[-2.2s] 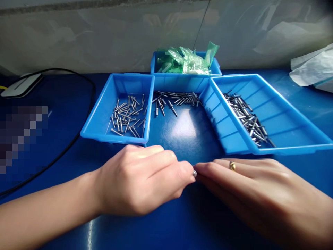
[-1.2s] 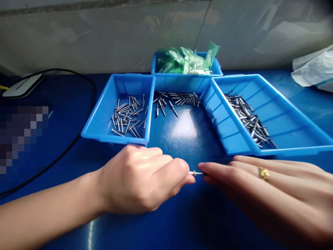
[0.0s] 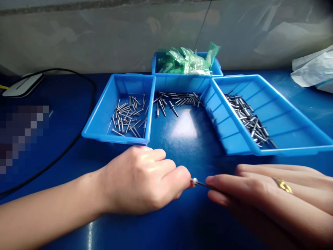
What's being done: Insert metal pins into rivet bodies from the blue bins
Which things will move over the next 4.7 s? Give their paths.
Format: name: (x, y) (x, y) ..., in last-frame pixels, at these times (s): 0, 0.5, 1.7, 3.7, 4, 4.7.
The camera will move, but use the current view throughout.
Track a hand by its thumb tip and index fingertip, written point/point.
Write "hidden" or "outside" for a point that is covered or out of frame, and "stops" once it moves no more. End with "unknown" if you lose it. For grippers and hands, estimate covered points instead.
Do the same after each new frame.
silver blind rivet with pin: (198, 183) hidden (198, 175) hidden hidden hidden
silver blind rivet with pin: (173, 109) (173, 109) (173, 109) (173, 109) (173, 109) (166, 120)
left hand: (187, 174)/(170, 182) (198, 188)/(194, 183) (189, 177)/(185, 169) (181, 175)/(159, 188) (174, 176)/(157, 193) (188, 213)/(146, 221)

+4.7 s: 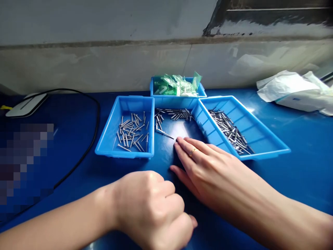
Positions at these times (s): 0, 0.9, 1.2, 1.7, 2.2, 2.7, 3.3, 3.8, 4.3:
silver blind rivet with pin: (165, 134) (182, 166) (191, 183) (198, 192) (199, 204) (189, 180) (191, 178) (192, 178) (198, 195)
left hand: (191, 217)/(155, 228) (178, 179)/(171, 192) (178, 176)/(168, 194) (189, 186)/(195, 182) (186, 190)/(179, 199) (187, 180)/(171, 190) (177, 170)/(171, 179) (184, 175)/(183, 179) (182, 178)/(178, 188)
right hand: (167, 160)/(167, 142) (191, 194)/(189, 200) (202, 181)/(204, 209) (201, 175)/(195, 193) (196, 188)/(193, 192) (205, 174)/(205, 198) (209, 183)/(214, 207) (208, 175)/(200, 195) (199, 177)/(205, 198)

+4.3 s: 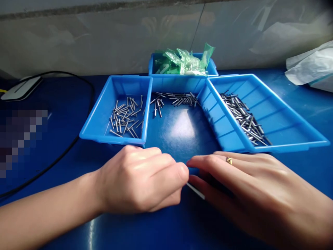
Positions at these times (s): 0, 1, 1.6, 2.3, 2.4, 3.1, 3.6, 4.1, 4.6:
silver blind rivet with pin: (195, 190) (188, 170) (193, 180) (185, 169) (184, 169) (187, 165) (188, 165) (189, 165) (190, 169)
left hand: (178, 169)/(174, 179) (174, 164)/(163, 180) (191, 171)/(191, 172) (181, 160)/(168, 176) (181, 161)/(165, 179) (176, 162)/(162, 182) (181, 163)/(161, 180) (180, 162)/(161, 182) (185, 168)/(175, 172)
right hand: (199, 170)/(204, 193) (204, 163)/(202, 190) unknown

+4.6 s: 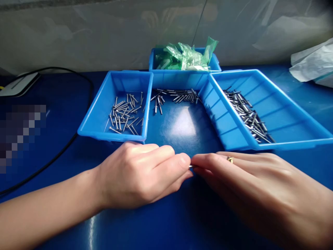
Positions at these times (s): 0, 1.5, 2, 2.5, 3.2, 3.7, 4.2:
silver blind rivet with pin: (191, 167) hidden (187, 169) (191, 175) (197, 185) (192, 178) (191, 175)
left hand: (186, 165)/(176, 170) (189, 167)/(182, 168) (173, 162)/(158, 178) (187, 174)/(185, 175) (187, 180)/(174, 185) (185, 173)/(165, 185) (183, 173)/(166, 181)
right hand: (215, 162)/(207, 190) (210, 164)/(207, 191) (207, 167)/(211, 196) (213, 170)/(204, 194) unknown

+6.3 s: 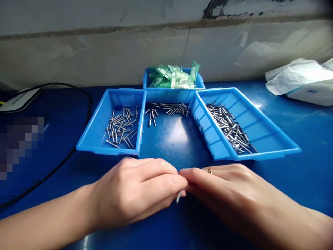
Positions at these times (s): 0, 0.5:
silver blind rivet with pin: (179, 195) (178, 180)
left hand: (178, 180)/(181, 190) (178, 177)/(169, 187)
right hand: (194, 173)/(192, 199) (205, 175)/(206, 208)

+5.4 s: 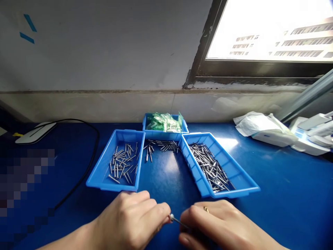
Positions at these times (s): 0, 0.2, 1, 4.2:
left hand: (165, 216)/(162, 225) (167, 214)/(160, 225) (170, 219)/(152, 233) (163, 213)/(144, 234)

